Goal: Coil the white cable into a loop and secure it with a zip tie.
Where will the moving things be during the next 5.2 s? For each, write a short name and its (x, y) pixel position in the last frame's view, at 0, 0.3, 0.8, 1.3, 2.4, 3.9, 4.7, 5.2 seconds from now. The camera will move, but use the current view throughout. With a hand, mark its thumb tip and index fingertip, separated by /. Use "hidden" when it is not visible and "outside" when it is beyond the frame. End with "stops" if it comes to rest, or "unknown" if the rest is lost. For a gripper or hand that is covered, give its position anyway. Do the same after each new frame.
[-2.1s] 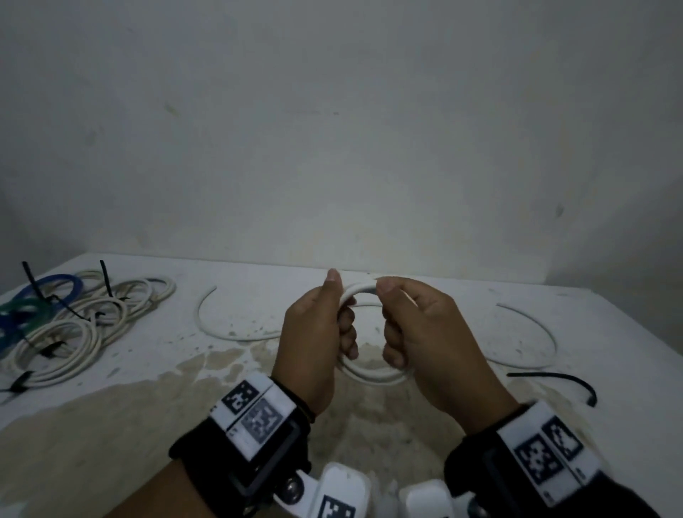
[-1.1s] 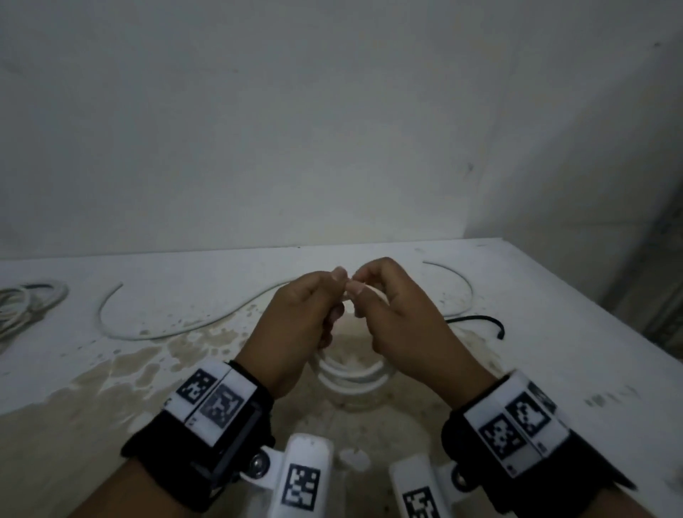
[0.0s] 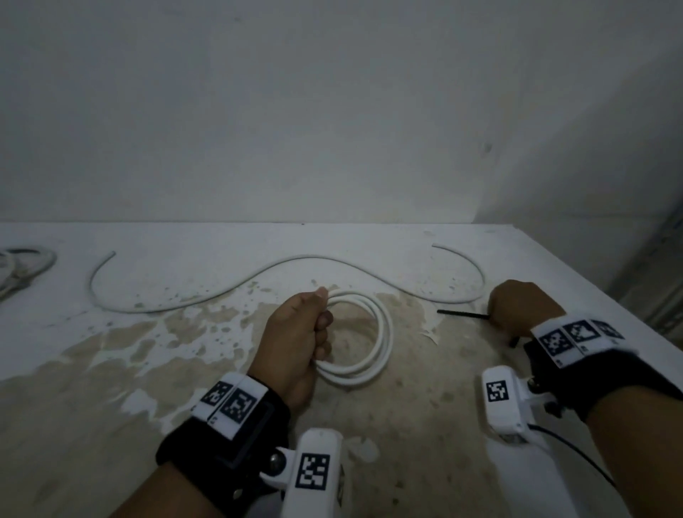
white cable: (353, 337) (331, 324) (315, 321) (310, 324) (311, 341) (324, 349) stops
black zip tie: (475, 315) (419, 276) (319, 306) (304, 302) (311, 296) (326, 296) (325, 287) (323, 284)
left hand: (322, 290)/(316, 314) (296, 281)/(302, 300) (291, 282)/(299, 294) (296, 288)/(301, 294) (300, 285)/(319, 275) (317, 293)/(334, 297) (316, 290)/(332, 303) (313, 277)/(320, 276)
right hand: (500, 312)/(499, 319) (434, 285)/(433, 297) (330, 306)/(320, 318) (318, 305)/(305, 310) (321, 267)/(315, 252) (322, 282)/(323, 293) (322, 279)/(325, 292) (323, 274)/(315, 285)

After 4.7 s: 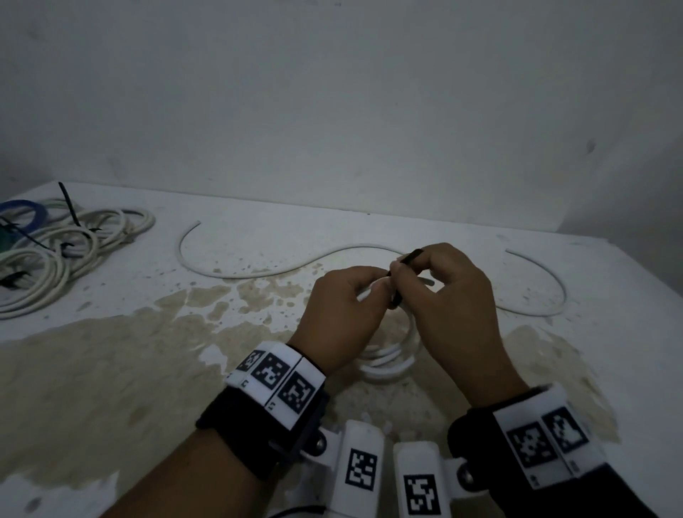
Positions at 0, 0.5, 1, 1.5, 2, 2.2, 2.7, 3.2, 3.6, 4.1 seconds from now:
white cable: (387, 334) (386, 333) (387, 336) (383, 335) (392, 331) (405, 334) (394, 346) (376, 296) (369, 300) (288, 285)
black zip tie: (402, 273) (401, 269) (396, 275) (398, 268) (421, 256) (442, 256) (419, 267) (352, 236) (318, 247) hidden
left hand: (387, 277)/(402, 292) (387, 263)/(393, 263) (391, 276)/(397, 274) (388, 283)/(393, 275) (397, 277)/(399, 296) (411, 306)/(407, 303) (394, 281)/(405, 278) (354, 252)/(365, 250) (346, 251)/(346, 246) (253, 252)/(263, 270)
right hand: (397, 266)/(398, 279) (397, 262)/(388, 271) (399, 264)/(388, 263) (408, 259)/(395, 264) (433, 242)/(421, 250) (453, 237)/(438, 246) (424, 255)/(409, 258) (384, 269)/(410, 237) (389, 269)/(384, 304) (303, 279)/(307, 282)

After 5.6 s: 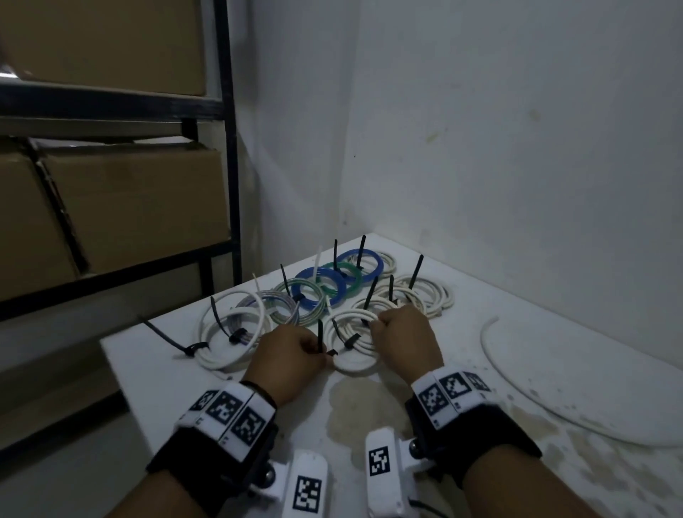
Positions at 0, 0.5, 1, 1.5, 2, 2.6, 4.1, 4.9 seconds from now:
white cable: (576, 423) (576, 423) (576, 423) outside outside outside outside outside
black zip tie: (322, 342) (322, 352) (322, 361) (322, 361) (322, 361) (322, 361) hidden hidden
left hand: (330, 352)/(320, 359) (332, 372)/(323, 371) (355, 272)/(351, 270) (536, 394)/(544, 384) outside outside outside outside
right hand: (374, 322)/(382, 345) (364, 317)/(374, 341) (436, 335)/(454, 366) (611, 438)/(599, 443) outside outside outside outside

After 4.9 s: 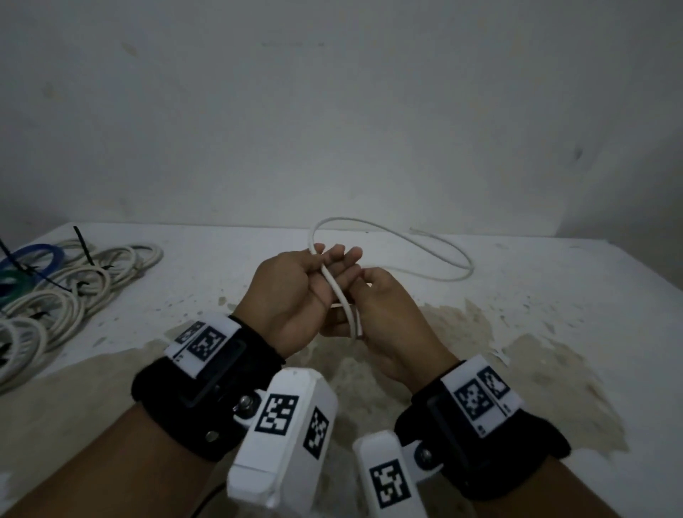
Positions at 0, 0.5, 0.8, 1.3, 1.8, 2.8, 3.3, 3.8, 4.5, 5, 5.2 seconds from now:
white cable: (379, 226) (374, 206) (341, 240) (344, 252) (389, 202) (415, 281) (381, 291) (355, 286) (346, 285) (313, 232) (270, 197)
left hand: (325, 254)/(332, 241) (320, 254)/(342, 235) (317, 248)/(322, 246) (321, 213)/(280, 237) (313, 179)/(299, 196) (377, 305)/(390, 296) (383, 286)/(374, 282) (354, 233)/(344, 243) (338, 218)/(347, 254) (279, 180)/(290, 204) (232, 154)/(244, 175)
right hand: (345, 272)/(332, 279) (336, 266)/(309, 292) (342, 255)/(332, 283) (393, 217)/(382, 241) (486, 175)/(474, 189) (463, 210)/(451, 217) (371, 248)/(357, 278) (371, 236)/(351, 258) (368, 230)/(352, 238) (335, 239)/(321, 259) (285, 301)/(281, 327)

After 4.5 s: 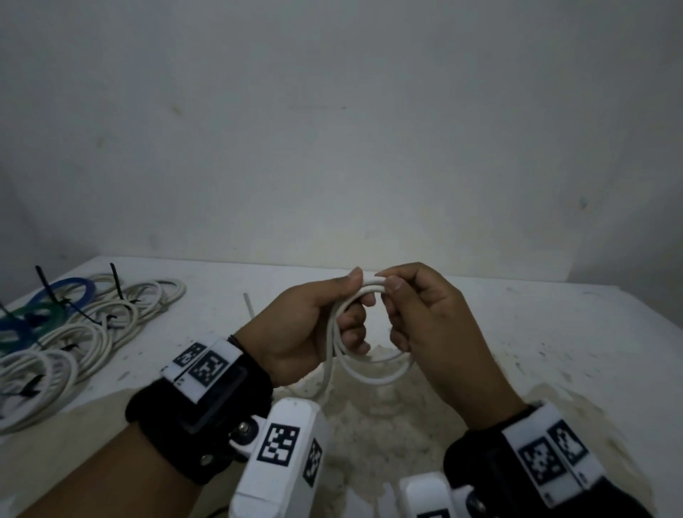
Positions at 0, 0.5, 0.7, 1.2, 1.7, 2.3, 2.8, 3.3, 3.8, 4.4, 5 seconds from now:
white cable: (370, 332) (341, 282) (309, 251) (257, 251) (305, 328) (325, 337) (350, 338) (395, 330) (500, 398) (507, 445) (497, 441)
left hand: (362, 269)/(371, 302) (309, 232)/(319, 255) (267, 208)/(279, 228) (213, 192)/(221, 220) (301, 269)/(307, 304) (308, 246)/(329, 286) (320, 267)/(340, 281) (370, 259)/(389, 295) (475, 314)/(490, 338) (477, 374)/(499, 382) (461, 380)/(479, 376)
right hand: (390, 280)/(375, 287) (360, 288)/(344, 304) (311, 345)/(306, 370) (395, 303)/(397, 315) (375, 236)/(358, 242) (338, 274)/(322, 269) (367, 280)/(346, 295) (410, 273)/(389, 286) (529, 333)/(504, 341) (623, 402)/(645, 453) outside

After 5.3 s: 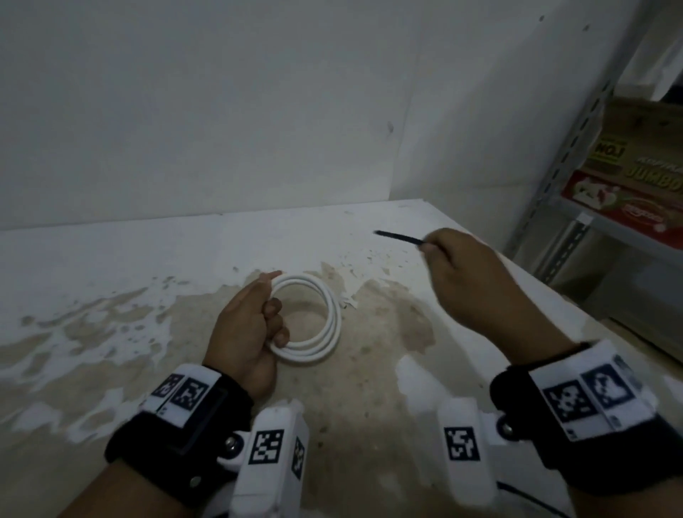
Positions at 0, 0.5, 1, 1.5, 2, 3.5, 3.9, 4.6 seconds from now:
white cable: (303, 317) (252, 301) (240, 309) (248, 321) (257, 322) stops
black zip tie: (411, 240) (255, 296) (201, 271) (220, 270) (231, 274) (237, 280) stops
left hand: (263, 279)/(282, 272) (219, 270)/(221, 281) (220, 269)/(231, 273) (224, 267)/(223, 246) (233, 269)/(245, 256) (252, 269)/(265, 270) (251, 271)/(272, 280) (256, 272)/(273, 290)
right hand: (424, 238)/(416, 255) (291, 297)/(289, 315) (227, 269)/(223, 296) (246, 275)/(236, 269) (267, 261)/(257, 240) (268, 256)/(256, 247) (262, 263)/(260, 259) (256, 261)/(259, 265)

